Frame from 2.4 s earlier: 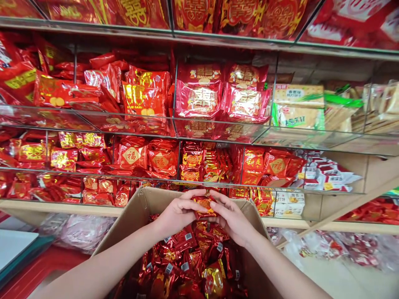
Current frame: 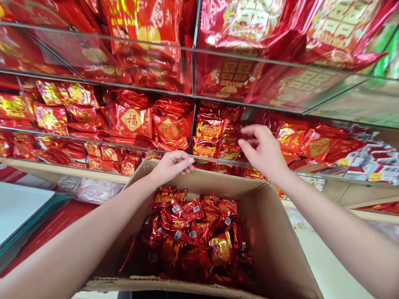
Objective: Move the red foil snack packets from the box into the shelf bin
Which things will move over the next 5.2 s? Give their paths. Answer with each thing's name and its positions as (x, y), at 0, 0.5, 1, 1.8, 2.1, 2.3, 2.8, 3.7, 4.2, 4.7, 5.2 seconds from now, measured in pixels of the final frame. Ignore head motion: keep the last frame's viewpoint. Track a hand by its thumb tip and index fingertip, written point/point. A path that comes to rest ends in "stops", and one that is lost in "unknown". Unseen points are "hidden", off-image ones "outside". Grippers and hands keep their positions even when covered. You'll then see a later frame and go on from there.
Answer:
red and gold foil snack packet: (221, 248) (222, 254) (215, 205) (223, 196) (226, 201) (224, 200) (222, 187) (231, 150) (229, 154) hidden hidden
left hand: (194, 161)/(193, 164) (198, 169)/(195, 165) (208, 181)/(211, 180) (200, 219)/(199, 215) unknown
right hand: (241, 140)/(240, 132) (221, 248)/(218, 238) (215, 204)/(215, 197) (226, 199)/(222, 193) (228, 206)/(222, 197) (228, 206)/(222, 196) (227, 197)/(225, 186) (237, 150)/(242, 145) (233, 158)/(239, 155) unknown

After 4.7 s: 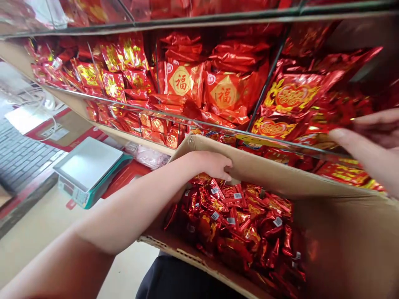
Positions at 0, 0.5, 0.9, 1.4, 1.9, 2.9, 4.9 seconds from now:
red and gold foil snack packet: hidden hidden hidden hidden (289, 247) (306, 179) hidden
left hand: (230, 181)/(234, 171) (226, 213)/(239, 192) (242, 263)/(259, 253) (253, 232)/(262, 226) (277, 233)/(275, 238) (309, 195)/(295, 160) unknown

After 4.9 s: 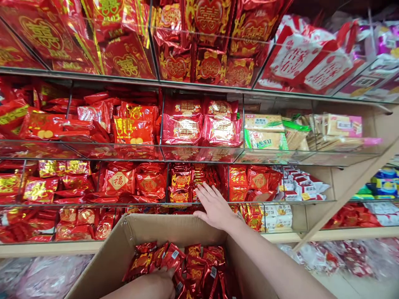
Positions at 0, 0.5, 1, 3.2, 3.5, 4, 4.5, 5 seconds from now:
red and gold foil snack packet: hidden hidden hidden hidden hidden hidden (182, 276) (187, 229)
right hand: (194, 214)/(194, 189) (193, 238)/(192, 213) (194, 229)/(192, 227) (202, 167)/(203, 165) (201, 167)/(203, 164) (189, 240)/(186, 245) (182, 269)/(184, 268) (194, 221)/(192, 219)

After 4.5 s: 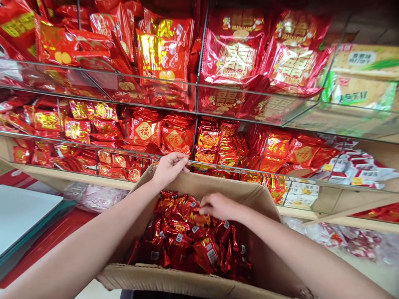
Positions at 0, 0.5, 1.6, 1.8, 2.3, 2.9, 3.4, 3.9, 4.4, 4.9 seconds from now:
red and gold foil snack packet: (201, 219) (210, 185) hidden hidden hidden hidden hidden hidden hidden hidden
red and gold foil snack packet: hidden hidden hidden hidden hidden (213, 214) (211, 185) (213, 185) (249, 138) hidden
left hand: (188, 160)/(188, 160) (214, 186)/(214, 180) (189, 159)/(191, 165) (190, 159)/(191, 165) (189, 159)/(191, 165) (190, 161)/(192, 164) (211, 192)/(211, 191) (213, 196)/(213, 185) (189, 171)/(191, 172) (188, 170)/(191, 170)
right hand: (201, 215)/(203, 214) (219, 179)/(215, 177) (227, 131)/(226, 126) (227, 133)/(227, 128) (233, 133)/(236, 128) (218, 229)/(222, 224) (226, 188)/(219, 184) (221, 191)/(219, 180) (251, 143)/(254, 131) (233, 123)/(233, 122)

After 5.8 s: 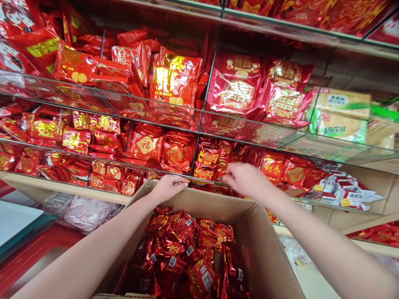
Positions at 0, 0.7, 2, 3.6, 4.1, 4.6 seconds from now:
left hand: (188, 185)/(189, 184) (190, 187)/(191, 185) (194, 180)/(199, 185) (194, 185)/(193, 190) (195, 190)/(194, 192) (195, 194)/(195, 192)
right hand: (225, 178)/(227, 178) (223, 246)/(220, 237) (236, 190)/(236, 191) (238, 151)/(238, 149) (224, 260)/(221, 249) unknown

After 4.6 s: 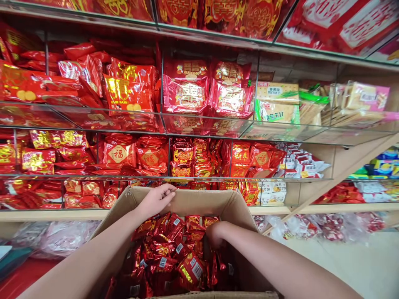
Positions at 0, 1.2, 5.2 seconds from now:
left hand: (175, 194)/(176, 192) (187, 203)/(189, 190) (174, 189)/(175, 187)

